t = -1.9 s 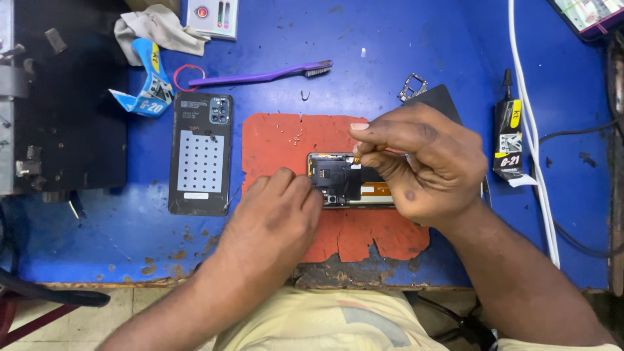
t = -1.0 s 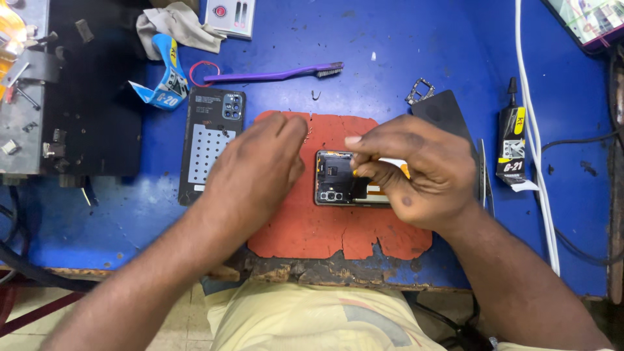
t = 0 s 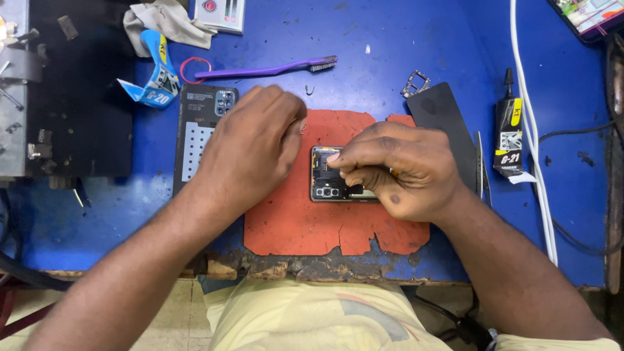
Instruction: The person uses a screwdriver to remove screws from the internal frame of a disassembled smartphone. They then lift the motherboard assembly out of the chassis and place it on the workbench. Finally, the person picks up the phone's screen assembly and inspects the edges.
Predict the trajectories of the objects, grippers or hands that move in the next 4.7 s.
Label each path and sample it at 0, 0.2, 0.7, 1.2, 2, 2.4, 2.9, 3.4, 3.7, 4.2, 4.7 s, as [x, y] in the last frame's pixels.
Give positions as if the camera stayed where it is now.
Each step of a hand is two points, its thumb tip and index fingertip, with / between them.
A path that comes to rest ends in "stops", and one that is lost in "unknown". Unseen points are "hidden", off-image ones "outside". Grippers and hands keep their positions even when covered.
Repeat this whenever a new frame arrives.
black smartphone with open back: [359, 175] [359, 175] [359, 175] [357, 163] [359, 163] [361, 164] [380, 157] [385, 160] [389, 162] [382, 163] [375, 164]
orange precision screwdriver: [342, 175] [345, 175] [351, 176] hidden hidden [359, 176] hidden hidden hidden hidden [404, 143]
left hand: [297, 124]/[298, 116] [326, 96]/[322, 82] [337, 126]/[333, 118] [336, 153]/[341, 144] [336, 161]/[336, 149] [336, 161]/[337, 151] [344, 187]/[347, 173] [347, 194]/[358, 179] [348, 194]/[357, 181] [348, 190]/[356, 179] [353, 183]/[344, 174]
right hand: [352, 167]/[339, 157] [359, 168]/[343, 158] [370, 188]/[344, 186] [374, 188]/[344, 191] [355, 198]/[347, 194] [371, 186]/[344, 196] [364, 190]/[354, 182] [364, 198]/[349, 189] [374, 190]/[349, 186] [384, 190]/[346, 184] [420, 130]/[437, 120]

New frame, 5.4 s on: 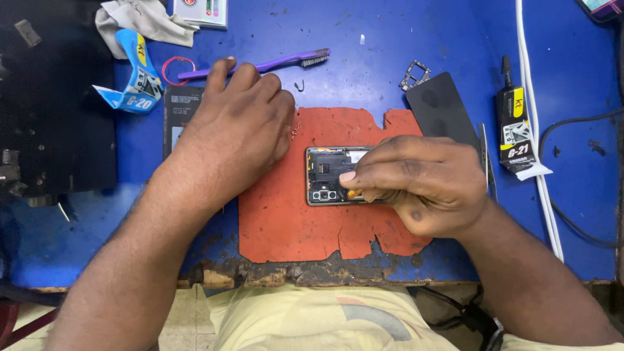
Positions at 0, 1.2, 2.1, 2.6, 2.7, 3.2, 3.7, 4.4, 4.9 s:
black smartphone with open back: [359, 174] [359, 174] [359, 174] [359, 174] [359, 174] [374, 178] stops
orange precision screwdriver: hidden hidden hidden hidden [345, 201] hidden hidden hidden [408, 166]
left hand: [282, 126]/[278, 112] [313, 159]/[314, 150] [305, 138]/[313, 126] [310, 142]/[317, 133] [310, 145]/[317, 135] [329, 205]/[344, 184] [337, 204]/[353, 192] [334, 204]/[352, 192] [344, 198]/[338, 192]
right hand: [359, 186]/[354, 173] [369, 212]/[340, 228] [371, 205]/[334, 215] [378, 209]/[336, 224] [366, 211]/[338, 224] [361, 216]/[341, 214] [366, 213]/[338, 214] [358, 227]/[338, 221] [440, 139]/[434, 128]

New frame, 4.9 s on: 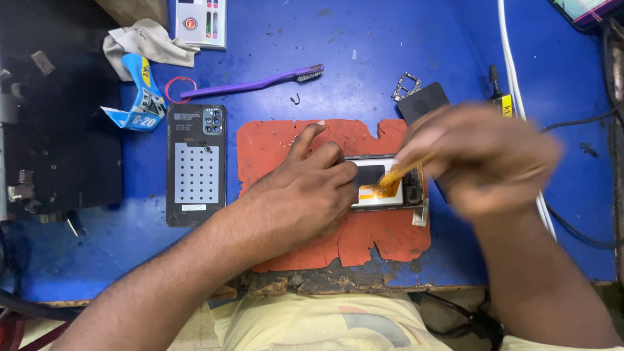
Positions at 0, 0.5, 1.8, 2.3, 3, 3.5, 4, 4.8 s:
black smartphone with open back: [367, 183] [368, 181] [369, 182] [369, 179] [364, 183] [364, 183] [376, 195] [407, 144]
orange precision screwdriver: [400, 172] [434, 116] [425, 118] [423, 119] hidden hidden [342, 151] [342, 151]
left hand: [342, 205]/[336, 199] [343, 204]/[333, 203] [341, 210]/[333, 208] [346, 207]/[332, 203] [288, 142]/[286, 137] [260, 116]/[268, 103] [250, 237]/[252, 236] outside
right hand: [429, 146]/[421, 135] [438, 103]/[449, 88] [421, 106]/[440, 87] [420, 108]/[439, 87] [413, 117]/[398, 103] [398, 173]/[378, 144] [397, 214]/[375, 162] [433, 174]/[414, 129]

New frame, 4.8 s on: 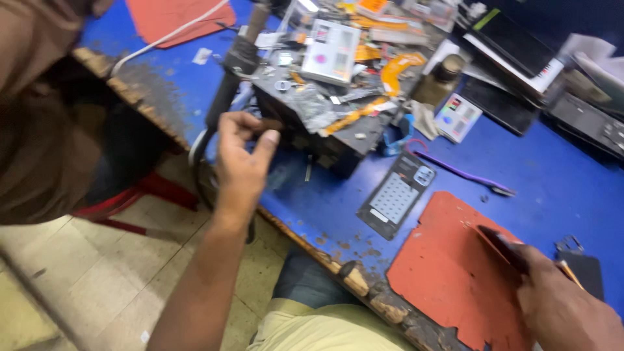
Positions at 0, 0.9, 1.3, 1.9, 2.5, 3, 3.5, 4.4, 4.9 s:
black smartphone with open back: [507, 252] [416, 191] [365, 159] [335, 149] [335, 151] [339, 152] [337, 148] [383, 179] [428, 195]
thin metal ejector pin: hidden [272, 140] [262, 122] [260, 118] [264, 122] [269, 121] [264, 125] [319, 152] hidden
left hand: [272, 134]/[258, 123] [264, 143]/[276, 127] [255, 125]/[260, 118] [251, 119]/[252, 110] [256, 124]/[255, 117] [262, 125]/[259, 116] [259, 127]/[249, 115] [318, 160]/[322, 148] [386, 160]/[388, 159]
right hand: [527, 283]/[519, 243] [428, 186]/[420, 138] [368, 152]/[368, 98] [327, 146]/[338, 76] [327, 146]/[336, 79] [333, 146]/[338, 83] [333, 151]/[352, 79] [393, 194]/[427, 127] [431, 209]/[481, 167]

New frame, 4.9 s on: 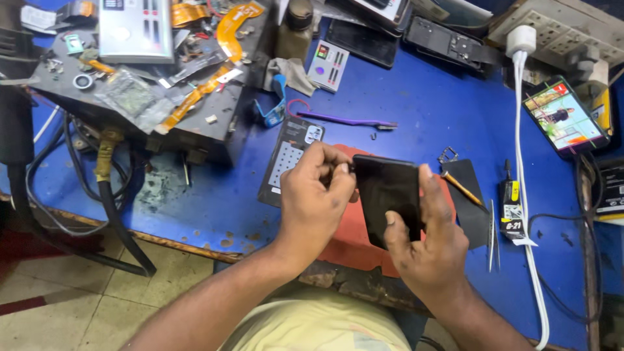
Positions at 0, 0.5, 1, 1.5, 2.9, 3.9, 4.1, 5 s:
black smartphone with open back: [389, 201] [430, 217] [458, 229] [471, 233] [411, 261] [447, 176] stops
left hand: [348, 169]/[349, 167] [398, 181]/[400, 176] [362, 159]/[369, 153] [381, 176]/[376, 175] [405, 247]/[390, 206] [450, 151]/[429, 126] stops
right hand: [392, 214]/[432, 173] [437, 219]/[457, 170] [466, 227]/[487, 186] [478, 232]/[503, 193] [423, 284]/[436, 245] [474, 233]/[502, 193] stops

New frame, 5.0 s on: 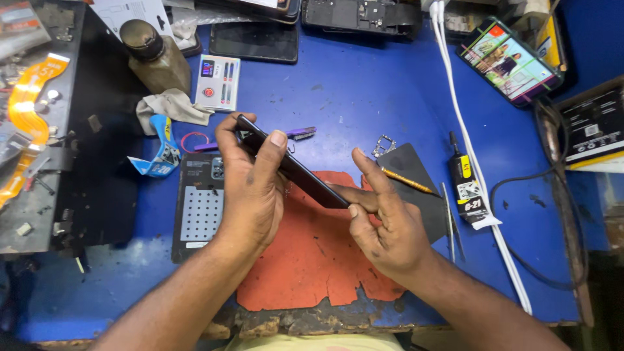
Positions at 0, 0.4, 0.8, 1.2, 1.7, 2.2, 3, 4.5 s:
black smartphone with open back: [293, 166] [299, 170] [302, 173] [304, 175] [312, 175] [320, 176] [338, 201] [348, 206]
left hand: [279, 137]/[251, 118] [288, 144]/[256, 120] [307, 155]/[270, 129] [314, 160]/[277, 133] [321, 166]/[293, 135] [332, 178]/[306, 136] [361, 213]/[343, 175] [350, 219]/[387, 179]
right hand: [356, 209]/[364, 153] [355, 208]/[362, 160] [351, 205]/[358, 153] [346, 199]/[352, 158] [346, 189]/[354, 150] [353, 182]/[354, 152] [368, 202]/[366, 183] [401, 207]/[386, 155]

